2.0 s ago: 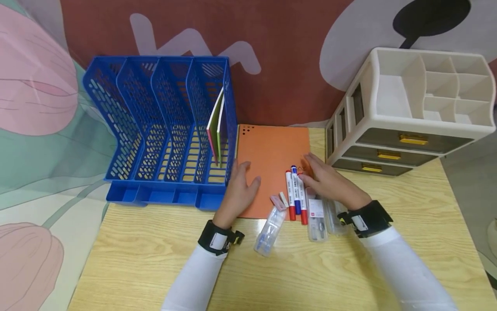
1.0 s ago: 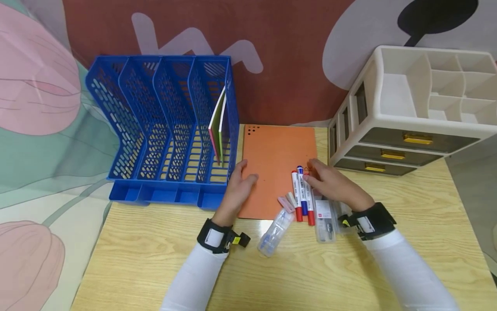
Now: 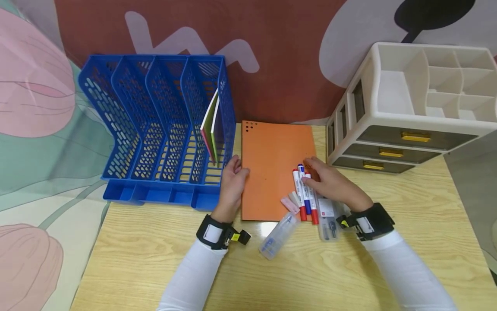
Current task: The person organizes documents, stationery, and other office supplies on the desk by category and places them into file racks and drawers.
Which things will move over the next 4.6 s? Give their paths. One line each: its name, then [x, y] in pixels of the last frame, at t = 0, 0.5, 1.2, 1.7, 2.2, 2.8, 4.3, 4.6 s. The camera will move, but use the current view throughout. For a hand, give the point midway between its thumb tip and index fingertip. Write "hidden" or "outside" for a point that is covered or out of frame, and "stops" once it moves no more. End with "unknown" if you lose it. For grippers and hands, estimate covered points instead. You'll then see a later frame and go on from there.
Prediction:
orange folder: [278, 169] [279, 168] [279, 170] [279, 170] [276, 167] [275, 162] [277, 144] [275, 144]
left hand: [244, 162] [246, 161] [258, 160] [263, 160] [260, 156] [260, 152] [257, 158] [257, 163]
right hand: [306, 170] [306, 169] [306, 170] [306, 169] [311, 156] [306, 153] [309, 143] [307, 142]

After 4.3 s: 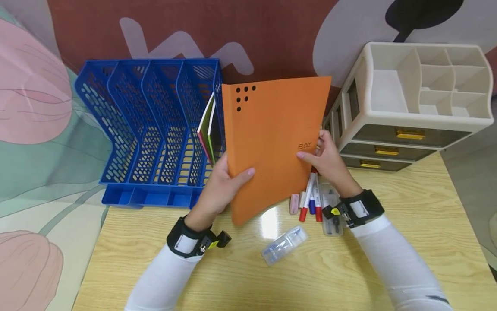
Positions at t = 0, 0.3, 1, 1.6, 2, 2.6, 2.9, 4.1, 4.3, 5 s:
orange folder: [273, 145] [271, 145] [270, 144] [273, 150] [272, 153] [266, 156] [259, 160] [206, 150] [192, 147] [159, 150]
left hand: [253, 159] [253, 164] [251, 167] [247, 169] [248, 174] [239, 175] [235, 177] [188, 170] [176, 169] [150, 175]
right hand: [306, 143] [303, 142] [305, 141] [305, 147] [307, 150] [307, 157] [308, 163] [311, 171] [311, 173] [316, 180]

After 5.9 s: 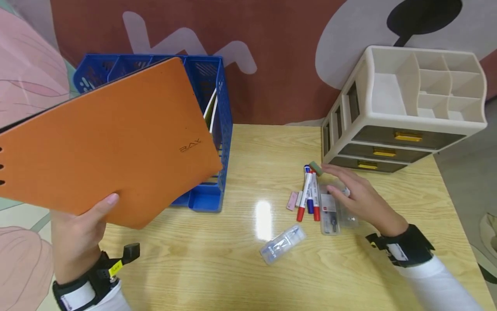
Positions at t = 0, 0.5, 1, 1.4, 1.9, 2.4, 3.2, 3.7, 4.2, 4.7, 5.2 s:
orange folder: [110, 145] [91, 141] [81, 128] [86, 114] [96, 105] [109, 94] [135, 95] [151, 110] [159, 114] [163, 113] [169, 112]
left hand: [105, 176] [85, 177] [77, 171] [94, 160] [113, 147] [129, 132] [149, 128] [162, 140] [171, 147] [174, 147] [183, 149]
right hand: [327, 180] [330, 181] [333, 183] [333, 187] [334, 190] [335, 194] [339, 193] [345, 193] [351, 196] stops

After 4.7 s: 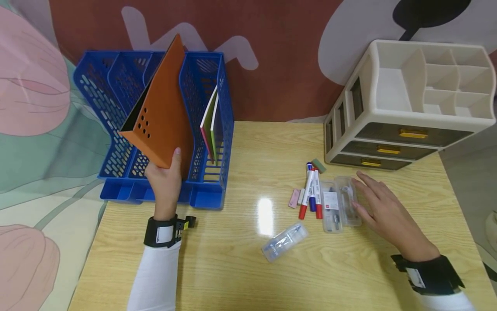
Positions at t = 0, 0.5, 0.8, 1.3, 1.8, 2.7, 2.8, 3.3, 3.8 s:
left hand: [175, 145] [184, 147] [183, 149] [178, 154] [164, 161] [209, 190] [216, 189] [250, 197] [265, 210]
right hand: [355, 194] [356, 195] [358, 194] [372, 183] [376, 176] [387, 158] [388, 156] [408, 148] [419, 140]

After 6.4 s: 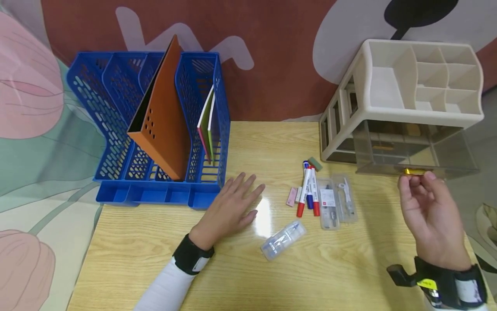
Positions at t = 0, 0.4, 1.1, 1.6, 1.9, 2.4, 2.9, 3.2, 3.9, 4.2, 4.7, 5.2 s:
white marker with red cap: [304, 193] [304, 193] [304, 193] [304, 193] [304, 193] [304, 193] [304, 193] [303, 192] [305, 189] [303, 186] [302, 180] [306, 175]

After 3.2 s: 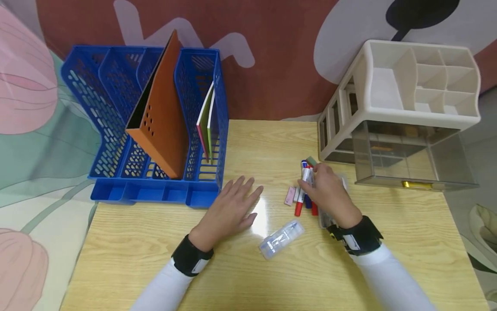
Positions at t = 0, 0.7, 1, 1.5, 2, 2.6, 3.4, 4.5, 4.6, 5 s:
white marker with red cap: [302, 192] [304, 188] [302, 186] [301, 180] [307, 175] [347, 174] [398, 159] [384, 150] [382, 150] [372, 153]
right hand: [310, 177] [307, 184] [304, 179] [302, 175] [310, 174] [349, 170] [396, 151] [380, 143] [379, 143] [373, 141]

